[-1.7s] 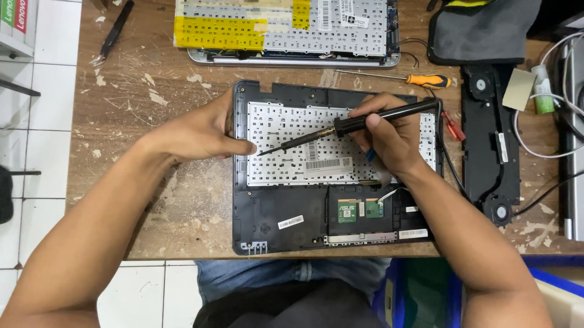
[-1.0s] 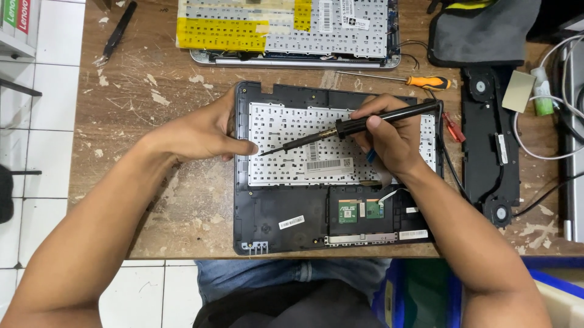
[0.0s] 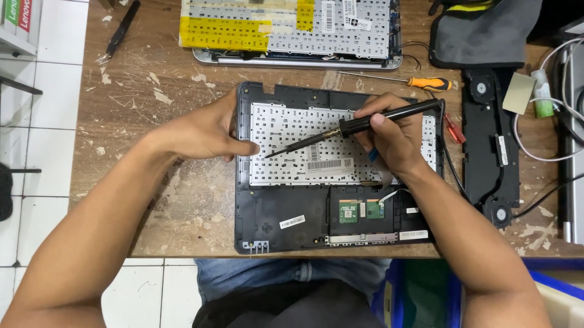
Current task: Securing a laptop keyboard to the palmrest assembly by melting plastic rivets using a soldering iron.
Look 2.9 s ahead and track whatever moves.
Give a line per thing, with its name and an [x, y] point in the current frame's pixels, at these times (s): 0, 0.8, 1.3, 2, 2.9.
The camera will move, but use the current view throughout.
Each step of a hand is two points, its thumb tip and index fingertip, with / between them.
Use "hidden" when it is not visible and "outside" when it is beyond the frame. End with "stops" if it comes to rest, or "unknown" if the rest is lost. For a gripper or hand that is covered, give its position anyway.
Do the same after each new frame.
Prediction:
black soldering iron: [354, 126] [359, 117] [356, 116] [344, 118] [346, 113]
black laptop palmrest with keyboard: [338, 169] [332, 172] [301, 177] [285, 178] [292, 179]
left hand: [248, 158]/[243, 104] [241, 157]/[236, 102] [214, 160]/[199, 108] [194, 164]/[175, 101] [199, 159]/[177, 100]
right hand: [373, 114]/[357, 114] [386, 108]/[366, 106] [377, 106]/[363, 108] [366, 109]/[351, 110] [368, 104]/[354, 105]

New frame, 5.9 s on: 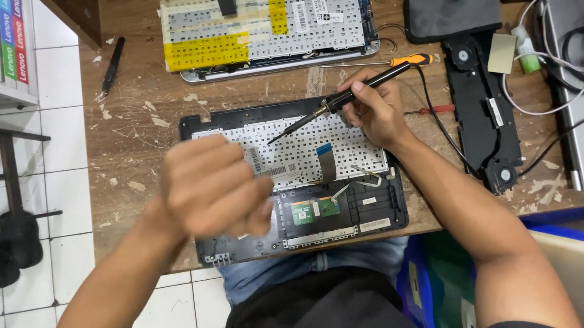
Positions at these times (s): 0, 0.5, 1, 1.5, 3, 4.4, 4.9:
left hand: [264, 200]/[261, 195] [258, 113]/[248, 129] [296, 150]/[290, 99] [300, 155]/[300, 99] [308, 163]/[309, 107] stops

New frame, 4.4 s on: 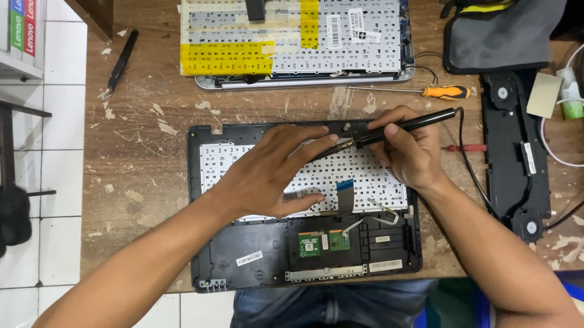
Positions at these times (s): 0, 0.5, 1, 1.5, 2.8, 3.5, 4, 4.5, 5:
keyboard with yellow tape: [290, 35] [290, 35] [290, 35] [290, 35] [294, 31] [287, 11] [281, 25] [291, 49] [290, 50]
left hand: [326, 196]/[338, 139] [326, 196]/[337, 139] [325, 194]/[337, 138] [324, 192]/[336, 139] [276, 85]/[272, 63] outside [270, 18]/[266, 29] [289, 80]/[280, 80] [285, 93]/[275, 90]

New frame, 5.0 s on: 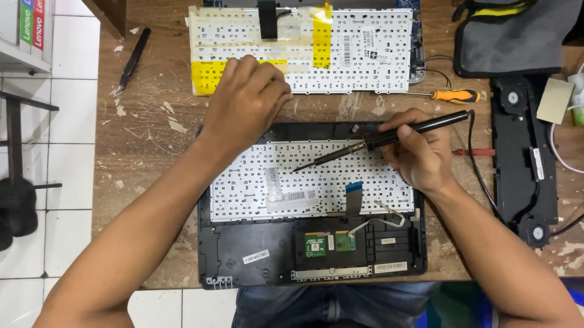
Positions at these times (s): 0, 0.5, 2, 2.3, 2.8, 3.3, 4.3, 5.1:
black soldering iron: [381, 139] [380, 138] [388, 138] [388, 138] [404, 136] [404, 137] [393, 133] [393, 135]
left hand: [294, 94]/[285, 90] [274, 87]/[275, 97] [289, 134]/[299, 135] [290, 134]/[298, 136] [300, 157]/[298, 152] [299, 169]/[304, 161] [292, 206]/[290, 172] [287, 207]/[298, 171]
right hand: [400, 129]/[387, 133] [400, 127]/[386, 130] [409, 125]/[396, 131] [411, 125]/[396, 131] [427, 122]/[411, 129] [425, 122]/[411, 129] [411, 116]/[403, 129] [407, 119]/[409, 130]

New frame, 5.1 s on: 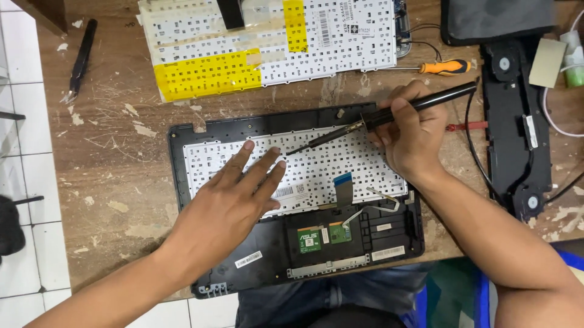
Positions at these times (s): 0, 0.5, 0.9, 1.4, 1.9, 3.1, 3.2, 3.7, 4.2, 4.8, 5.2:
left hand: [275, 206]/[281, 166] [276, 236]/[280, 165] [281, 235]/[280, 165] [283, 236]/[280, 165] [283, 235]/[279, 164] [279, 232]/[277, 161] [279, 231]/[278, 160] [282, 231]/[278, 160] [282, 231]/[277, 160] [282, 230]/[276, 161] [277, 232]/[280, 166]

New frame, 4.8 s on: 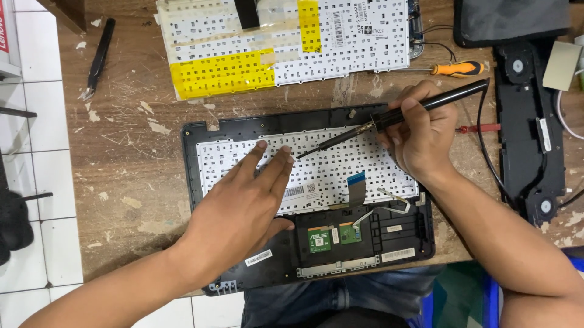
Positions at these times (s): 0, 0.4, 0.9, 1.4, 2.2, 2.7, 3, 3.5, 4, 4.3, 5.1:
black soldering iron: [390, 118] [389, 119] [389, 119] [388, 120] [390, 122] [396, 128] [398, 128] [391, 125] stops
right hand: [405, 98]/[404, 112] [404, 98]/[403, 114] [403, 98]/[401, 114] [403, 99]/[399, 115] [405, 102]/[399, 117] [413, 112]/[406, 120] [414, 112]/[407, 120] [407, 109]/[400, 119] [403, 104]/[398, 116] [403, 105]/[397, 115] [408, 106]/[402, 118]

